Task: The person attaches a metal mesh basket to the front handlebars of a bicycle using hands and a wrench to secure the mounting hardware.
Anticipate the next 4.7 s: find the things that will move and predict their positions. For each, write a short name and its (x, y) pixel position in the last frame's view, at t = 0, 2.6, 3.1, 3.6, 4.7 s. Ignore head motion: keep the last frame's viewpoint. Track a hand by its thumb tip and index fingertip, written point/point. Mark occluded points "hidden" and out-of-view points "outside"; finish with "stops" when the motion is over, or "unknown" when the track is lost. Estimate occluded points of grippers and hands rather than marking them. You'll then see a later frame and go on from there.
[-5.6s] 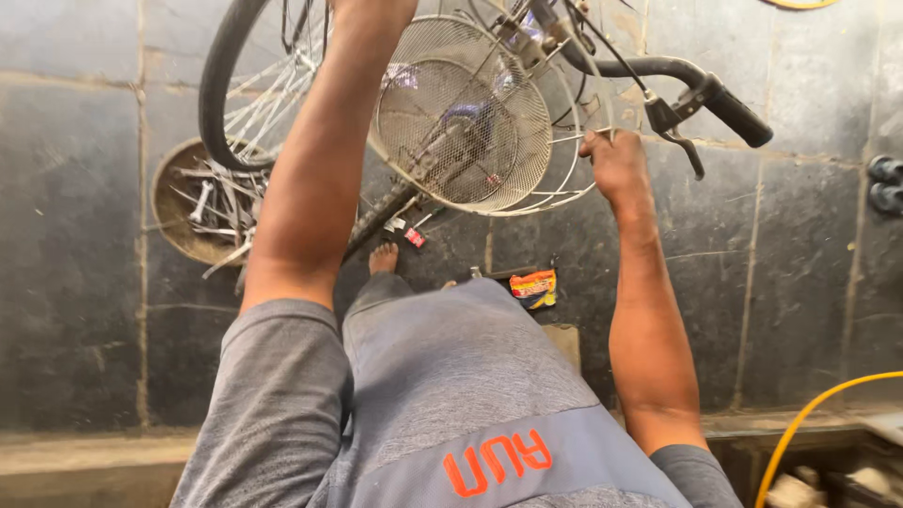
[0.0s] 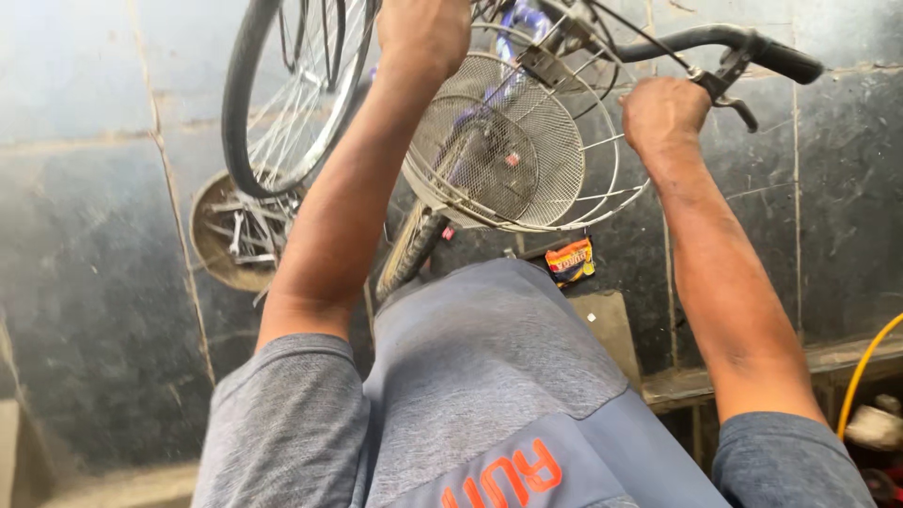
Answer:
wire mesh basket: (515, 127) (530, 143) (513, 145) (512, 134) (553, 127)
blue bicycle: (525, 35) hidden (499, 134) (502, 117) (614, 22)
right hand: (619, 98)/(646, 104) (455, 253)/(486, 259) (467, 232)/(491, 244) (474, 239)/(499, 249) (485, 200)/(490, 224)

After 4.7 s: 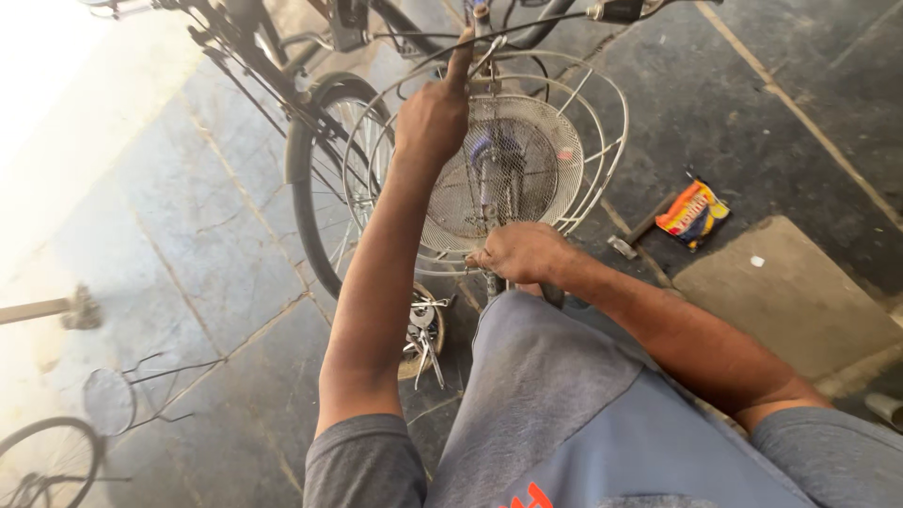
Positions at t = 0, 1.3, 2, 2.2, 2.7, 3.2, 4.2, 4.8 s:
wire mesh basket: (494, 162) (503, 165) (509, 158) (471, 164) (498, 153) (520, 156) (513, 161) (542, 157)
blue bicycle: (483, 56) (448, 67) (444, 65) (416, 82) (416, 94) (437, 109) (452, 112) (432, 69)
silver open-ended wrench: hidden hidden hidden (338, 196) (378, 235) (376, 246) (383, 220) (347, 124)
thin dark metal tool: hidden hidden hidden (355, 229) (399, 277) (397, 292) hidden hidden
left hand: (452, 90)/(461, 32) (388, 155)/(395, 159) (397, 153)/(398, 168) (345, 199)/(359, 216) (387, 248)/(409, 258) (381, 259)/(404, 282) (373, 222)/(398, 231) (341, 155)/(321, 140)
right hand: (465, 257)/(492, 269) (605, 140)/(583, 155) (617, 95)/(616, 102) (584, 93)/(589, 93) (464, 205)/(470, 149) (481, 206)/(494, 176) (481, 221)/(490, 194) (482, 223)/(489, 188)

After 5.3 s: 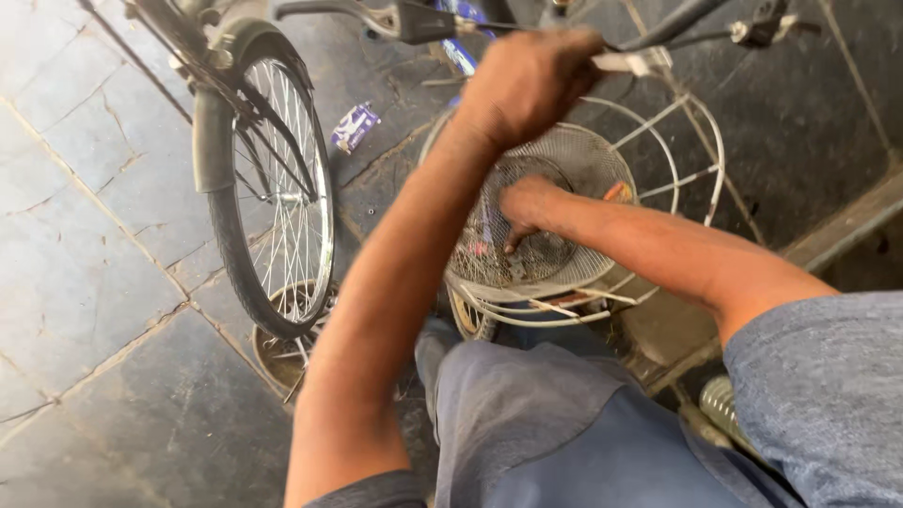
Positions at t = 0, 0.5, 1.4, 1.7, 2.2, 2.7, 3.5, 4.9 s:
wire mesh basket: (564, 205) (539, 202) (565, 201) (566, 204) (567, 200) (553, 202) (563, 200) (529, 225)
blue bicycle: (480, 42) (505, 49) (582, 42) (582, 42) (582, 42) (582, 42) (580, 45) (522, 94)
silver open-ended wrench: (607, 62) (593, 171) (589, 119) (588, 110) (590, 92) (596, 88) (542, 104) (498, 128)
thin dark metal tool: hidden hidden (550, 182) (554, 168) (566, 169) (571, 140) (628, 108) (579, 151)
left hand: (602, 80)/(591, 63) (587, 141)/(572, 129) (590, 124)/(568, 122) (597, 123)/(563, 128) (601, 114)/(564, 123) (576, 114)/(552, 120) (522, 116)/(510, 104) (466, 164)/(456, 147)
right hand: (507, 253)/(519, 209) (504, 247)/(510, 208) (534, 154)/(547, 167) (539, 150)/(552, 166) (558, 137)/(556, 155) (579, 118)/(573, 139) (627, 143)/(649, 93) (570, 164)/(575, 143)

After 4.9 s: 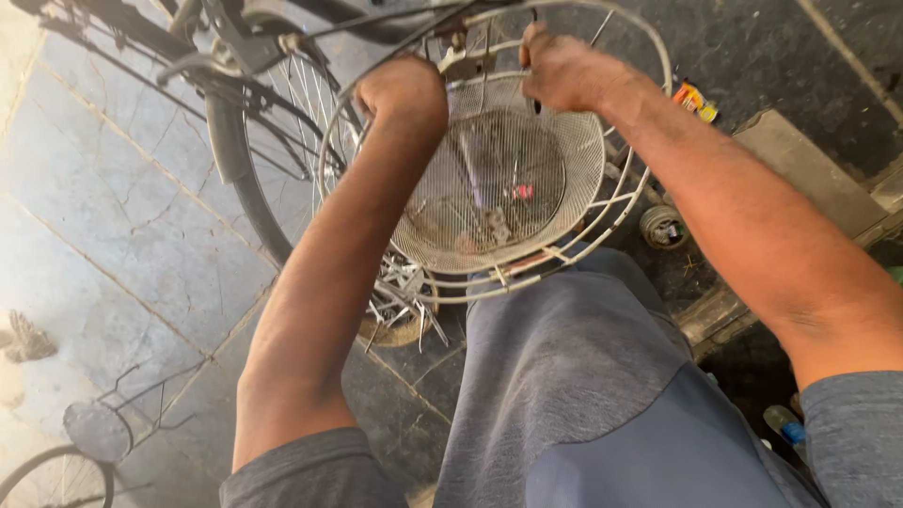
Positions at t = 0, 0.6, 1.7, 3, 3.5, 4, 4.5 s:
wire mesh basket: (497, 162) (495, 161) (507, 172) (559, 122) (534, 134) (525, 159) (531, 154)
blue bicycle: (444, 21) (445, 4) (452, 22) outside (428, 8) (469, 25) (467, 1)
silver open-ended wrench: (443, 65) (432, 67) (460, 97) hidden hidden (471, 47) (459, 38)
thin dark metal tool: (536, 68) (530, 55) (547, 72) (570, 68) (538, 102) (502, 91) (557, 69)
left hand: (417, 111)/(407, 95) (398, 89)/(391, 84) (425, 83)/(409, 71) (481, 41)/(484, 38) (470, 46)/(468, 43) (451, 57)/(444, 46) (446, 66)/(444, 59)
right hand: (527, 86)/(532, 60) (526, 78)/(538, 54) (538, 92)/(548, 67) (557, 69)/(565, 50) (533, 83)/(526, 80) (498, 87)/(501, 97) (561, 80)/(575, 17)

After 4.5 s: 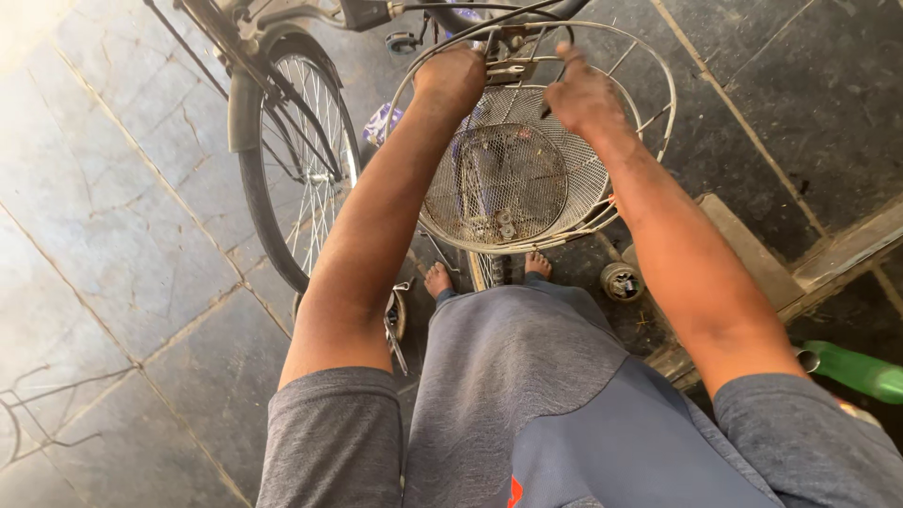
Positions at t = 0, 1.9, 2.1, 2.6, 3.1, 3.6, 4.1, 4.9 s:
wire mesh basket: (525, 155) (524, 214) (526, 215) (529, 205) (521, 192) (527, 178) (533, 167) (531, 172)
blue bicycle: (494, 17) (499, 195) (501, 194) (501, 171) (495, 168) (485, 80) (502, 58) (464, 49)
thin dark metal tool: (556, 85) hidden hidden hidden (552, 137) (553, 109) (525, 102) (510, 96)
left hand: (465, 70)/(463, 67) (471, 135)/(471, 131) (470, 143)/(467, 138) (467, 134)/(463, 132) (460, 113)/(464, 108) (466, 94)/(468, 93) (473, 98)/(472, 95) (477, 101)/(474, 93)
right hand: (559, 92)/(575, 48) (560, 148)/(564, 142) (556, 148)/(564, 144) (560, 136)/(565, 115) (552, 121)/(555, 119) (546, 104)/(549, 85) (519, 106)/(524, 95) (498, 110)/(520, 91)

